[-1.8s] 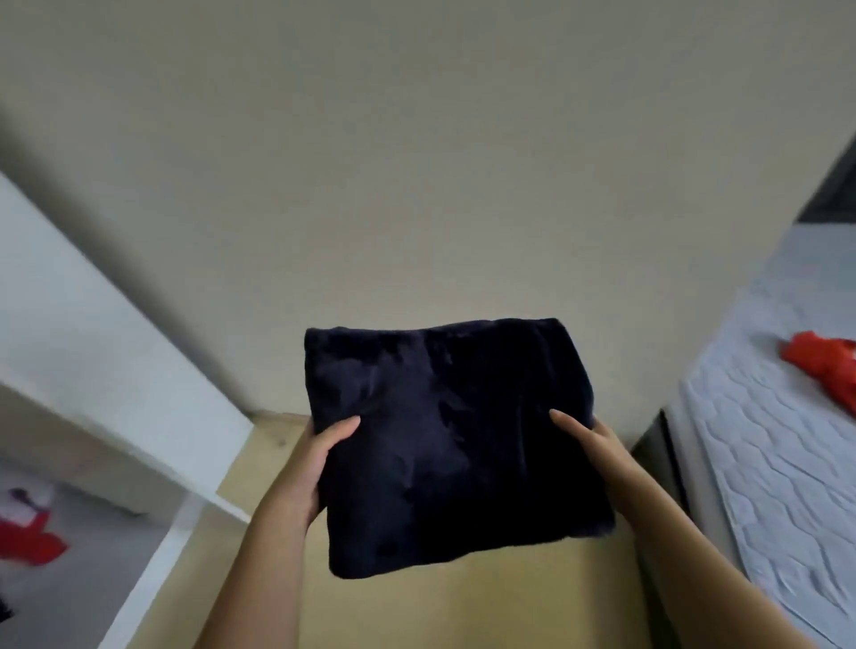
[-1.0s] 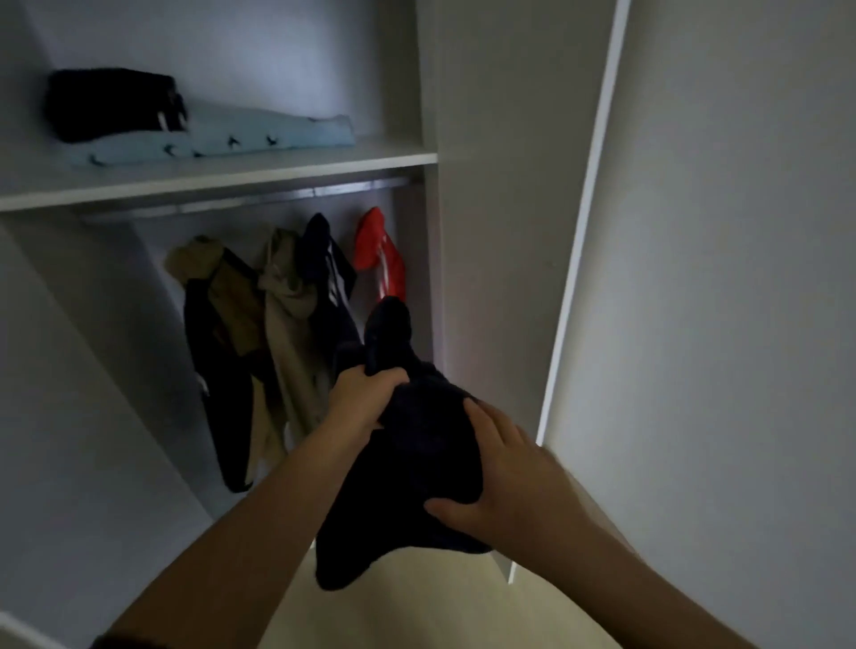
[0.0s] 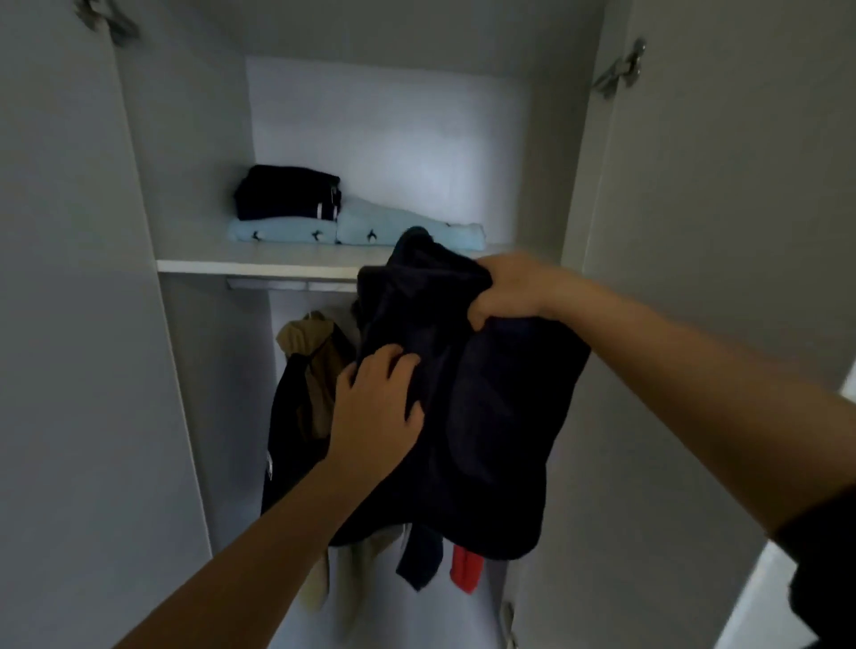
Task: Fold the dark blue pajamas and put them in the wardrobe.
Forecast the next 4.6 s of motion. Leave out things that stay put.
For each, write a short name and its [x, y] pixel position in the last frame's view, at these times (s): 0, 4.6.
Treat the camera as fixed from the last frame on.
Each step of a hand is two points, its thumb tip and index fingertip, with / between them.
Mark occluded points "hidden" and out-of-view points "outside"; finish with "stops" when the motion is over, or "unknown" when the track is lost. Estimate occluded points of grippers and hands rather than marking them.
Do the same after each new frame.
dark blue pajamas: [461, 408] [411, 210]
left hand: [418, 404]/[413, 368] [376, 166]/[376, 151]
right hand: [472, 335]/[459, 301] [446, 187]/[449, 175]

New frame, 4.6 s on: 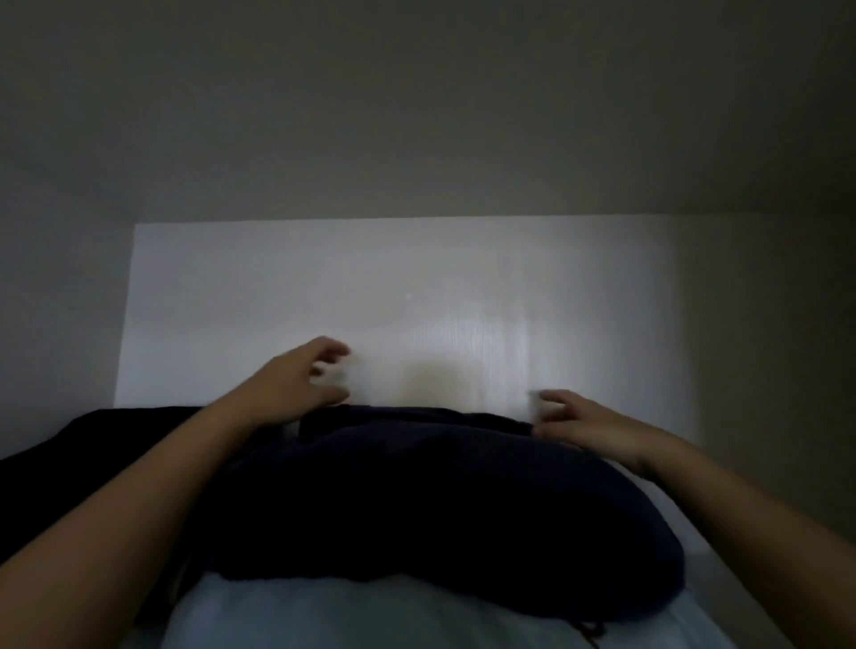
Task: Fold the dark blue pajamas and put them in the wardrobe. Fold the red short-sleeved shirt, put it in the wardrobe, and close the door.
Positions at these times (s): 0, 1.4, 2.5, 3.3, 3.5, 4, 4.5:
dark blue pajamas: [441, 508] [441, 529] outside hidden hidden hidden hidden
left hand: [347, 395]/[352, 360] [372, 487]/[401, 451] unknown
right hand: [530, 433]/[529, 398] [470, 466]/[463, 460] unknown

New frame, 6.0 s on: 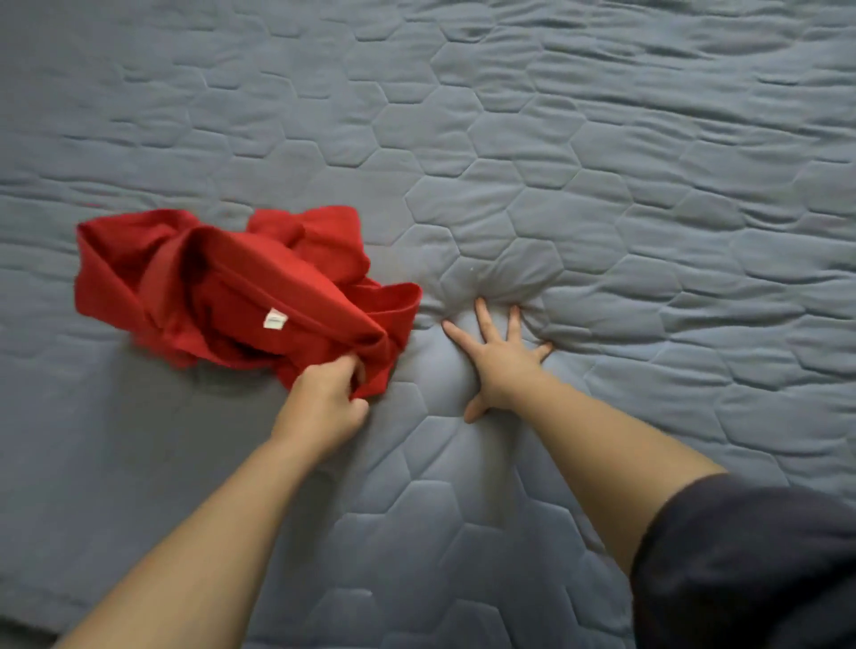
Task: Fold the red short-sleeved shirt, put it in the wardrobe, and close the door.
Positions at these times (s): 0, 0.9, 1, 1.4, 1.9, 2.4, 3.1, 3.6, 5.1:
red short-sleeved polo shirt: [254, 294] [583, 525] [547, 503] [558, 530] hidden hidden [782, 502] [757, 488] [744, 535]
left hand: [355, 398]/[360, 385] [522, 561]/[478, 496] [465, 536]/[411, 459] [460, 556]/[465, 569] unknown
right hand: [465, 420]/[443, 320] [721, 608]/[704, 511] [642, 607]/[635, 523] [684, 582]/[686, 541] unknown

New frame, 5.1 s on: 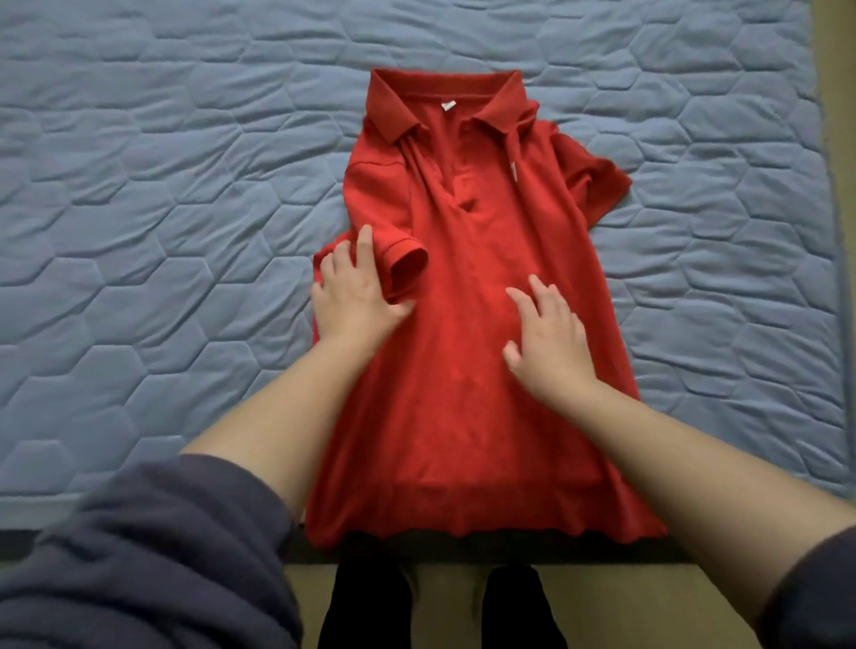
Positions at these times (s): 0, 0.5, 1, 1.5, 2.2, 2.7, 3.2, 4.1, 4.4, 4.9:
red short-sleeved polo shirt: [468, 321] [446, 324] [457, 316] [451, 299] [457, 288] [464, 276] [460, 277] [454, 289] [462, 303] [462, 313]
left hand: [411, 301]/[360, 228] [191, 206]/[190, 214] [224, 232]/[219, 244] [419, 211]/[399, 162] [426, 221]/[396, 184] [425, 222]/[399, 185] [398, 191]/[379, 161] [264, 224]/[232, 229] [223, 226]/[225, 223] [222, 242]/[235, 251]
right hand: [507, 342]/[508, 284] [397, 258]/[402, 203] [401, 239]/[408, 197] [590, 192]/[592, 197] [616, 172]/[643, 107] [495, 85]/[502, 85] [550, 120]/[576, 148] [628, 201]/[637, 199] [656, 194]/[657, 182] [673, 200]/[666, 200]

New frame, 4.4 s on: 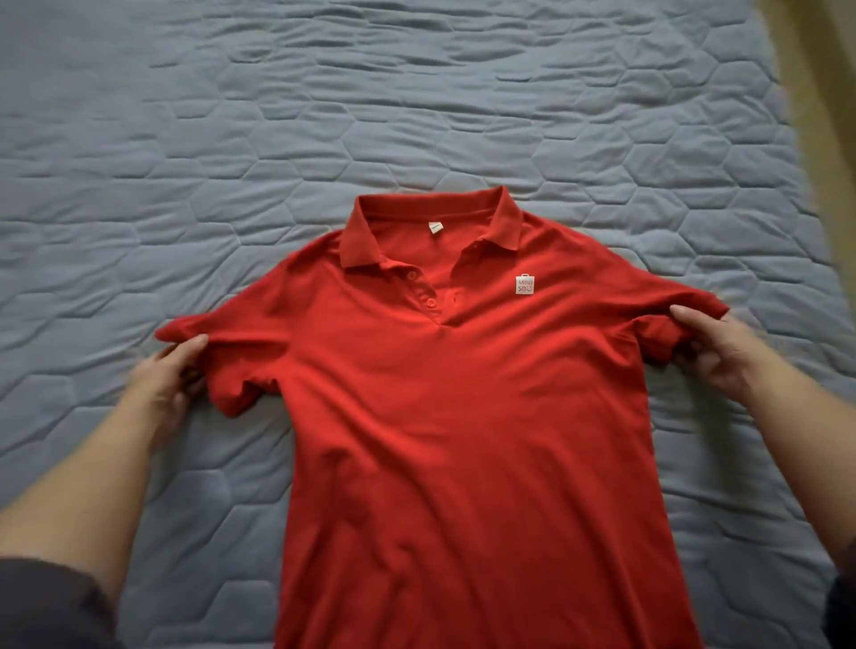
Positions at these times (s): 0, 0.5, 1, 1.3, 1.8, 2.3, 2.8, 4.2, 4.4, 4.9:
red short-sleeved polo shirt: [461, 422] [462, 431] [466, 444] [467, 433] [464, 439] [461, 445] [484, 435] [459, 454] [466, 439] [507, 433]
left hand: [209, 342]/[211, 341] [207, 358]/[221, 366] [276, 460]/[286, 479] outside outside [240, 400]/[246, 398] [398, 399]/[375, 348] [351, 517]/[321, 457] [461, 424]/[451, 363] [587, 253]/[550, 247]
right hand: [664, 312]/[664, 301] [683, 319]/[676, 318] [643, 414]/[626, 428] outside [676, 618]/[695, 595] [461, 468]/[467, 408] [649, 380]/[681, 379] [599, 463]/[615, 444] [581, 407]/[597, 365] [583, 399]/[601, 384]

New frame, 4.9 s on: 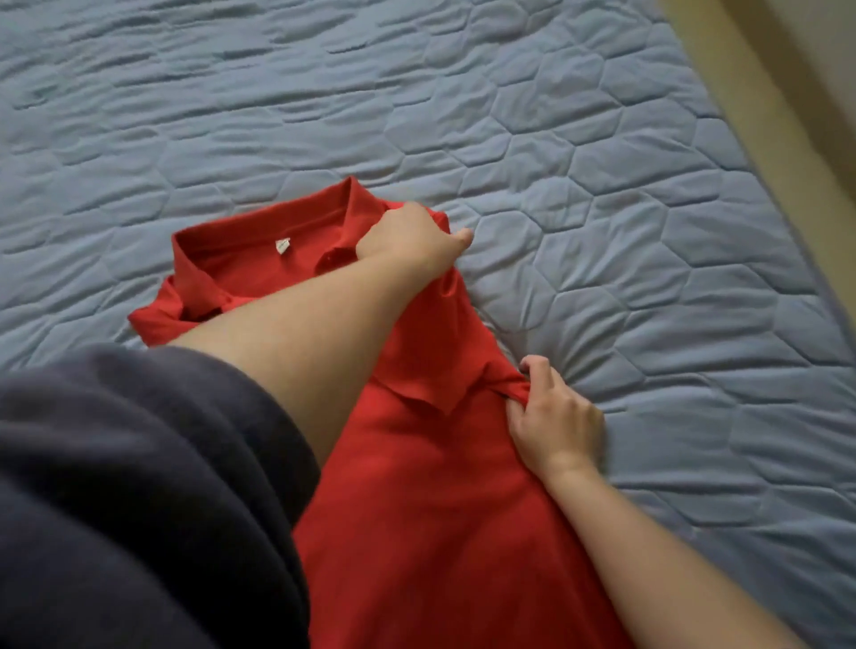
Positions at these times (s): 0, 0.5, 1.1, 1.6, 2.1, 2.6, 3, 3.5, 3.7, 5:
red short-sleeved polo shirt: [428, 462] [392, 452] [388, 478] [364, 484] [353, 545] outside outside [322, 426] [331, 423] [375, 579]
left hand: [460, 228]/[420, 231] [434, 251]/[417, 261] [308, 554]/[308, 554] outside outside unknown
right hand: [506, 398]/[523, 374] [529, 386]/[530, 376] [575, 544]/[584, 550] outside outside unknown

